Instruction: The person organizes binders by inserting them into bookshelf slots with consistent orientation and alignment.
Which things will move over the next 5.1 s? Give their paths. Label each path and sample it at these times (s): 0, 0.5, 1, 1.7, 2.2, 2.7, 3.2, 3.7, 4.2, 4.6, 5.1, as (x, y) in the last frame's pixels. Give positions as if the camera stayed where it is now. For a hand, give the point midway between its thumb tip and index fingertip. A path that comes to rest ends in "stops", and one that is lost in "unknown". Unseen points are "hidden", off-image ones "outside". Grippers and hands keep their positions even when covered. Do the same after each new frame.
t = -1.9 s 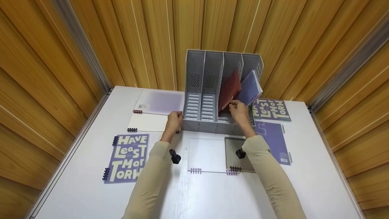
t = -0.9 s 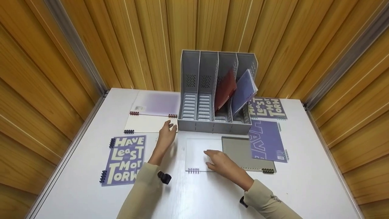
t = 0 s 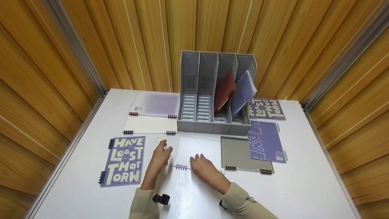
lettered purple binder with white back and lilac rings: (197, 153) (192, 155) (191, 155) (191, 150) (185, 149) (181, 139) (187, 134) (199, 124) (201, 121) (209, 118) (219, 111)
left hand: (172, 145) (168, 151) (165, 155) (169, 157) (174, 155) (178, 148) (194, 145) (209, 141) (214, 141) (201, 134) (185, 124)
right hand: (197, 164) (192, 167) (196, 165) (192, 162) (185, 163) (188, 158) (189, 149) unknown

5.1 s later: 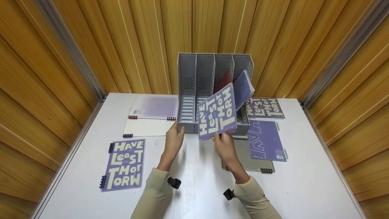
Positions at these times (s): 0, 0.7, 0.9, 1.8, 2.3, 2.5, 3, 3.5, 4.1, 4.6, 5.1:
lettered purple binder with white back and lilac rings: (218, 112) (232, 96) (230, 93) (221, 88) (221, 90) stops
gray binder: (246, 155) (246, 155) (246, 155) (246, 155) (246, 155) (246, 155) (246, 155) (246, 155) (242, 152) (224, 152) (223, 151)
left hand: (184, 126) (181, 122) (181, 122) (180, 123) (180, 123) (179, 122) (179, 124) (180, 127) (197, 143) (202, 152) (197, 152)
right hand: (218, 132) (232, 114) (230, 111) (221, 107) (222, 110) (225, 110) (239, 136) (243, 161) (240, 166) (221, 165) (229, 163)

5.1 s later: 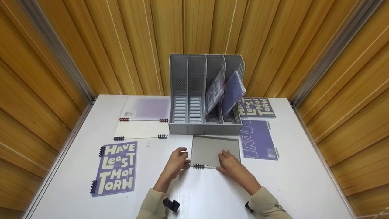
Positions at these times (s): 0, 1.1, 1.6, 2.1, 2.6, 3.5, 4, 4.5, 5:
gray binder: (215, 152) (208, 148) (198, 141) (197, 139) (198, 127) (211, 122) (217, 108) (211, 101) (201, 97)
left hand: (190, 154) (197, 157) (195, 146) (202, 139) (214, 139) (179, 123) (175, 121) stops
right hand: (222, 163) (212, 163) (205, 158) (204, 154) (206, 156) (215, 145) (218, 128) (211, 121) (203, 115)

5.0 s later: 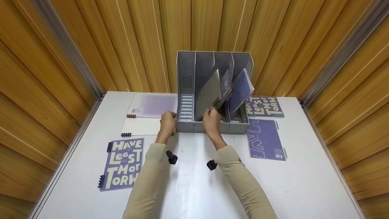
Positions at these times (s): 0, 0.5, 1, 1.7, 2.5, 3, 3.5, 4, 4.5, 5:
gray binder: (208, 95) (202, 95) (202, 91) (202, 87) (209, 86) stops
lettered purple binder with dark rings: (122, 164) (122, 164) (122, 164) (122, 164) (122, 164) (122, 164) (124, 163) (123, 163) (128, 162) (131, 159)
left hand: (180, 119) (180, 119) (179, 119) (180, 119) (177, 125) (150, 143) (116, 162) (117, 168) (119, 169) (117, 163)
right hand: (210, 114) (203, 114) (205, 107) (204, 105) (197, 118) (172, 143) (158, 157) (149, 163) (148, 167) (152, 163)

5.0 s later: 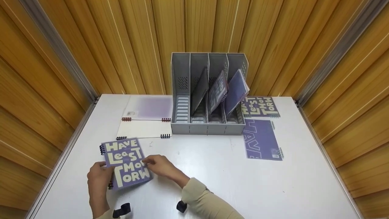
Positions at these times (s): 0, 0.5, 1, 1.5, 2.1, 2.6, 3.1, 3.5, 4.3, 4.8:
lettered purple binder with dark rings: (126, 163) (141, 147) (161, 124) (168, 117) (185, 109) (216, 103) (218, 94) (207, 91) (198, 95) (199, 93)
left hand: (112, 167) (138, 150) (160, 144) (173, 138) (169, 131) (172, 123) (175, 119) stops
right hand: (148, 167) (146, 157) (159, 139) (172, 133) (190, 124) (218, 119) (220, 116) (210, 109) (199, 112) (200, 108)

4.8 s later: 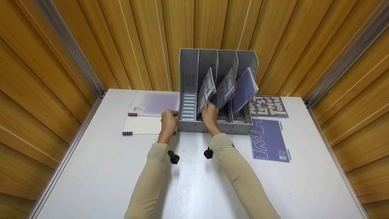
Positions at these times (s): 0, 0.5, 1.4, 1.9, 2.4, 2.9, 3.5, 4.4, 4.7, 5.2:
purple binder with outlined HAVE lettering: (269, 141) (269, 141) (269, 141) (269, 141) (269, 141) (269, 140) (267, 143) (258, 150) (254, 148) (254, 144)
left hand: (182, 116) (182, 116) (182, 116) (182, 116) (198, 121) (255, 162) (260, 170) (262, 172) (257, 165) (251, 159)
right hand: (207, 106) (206, 104) (211, 106) (229, 117) (268, 126) (282, 127) (286, 132) (278, 149) (271, 147) (263, 147)

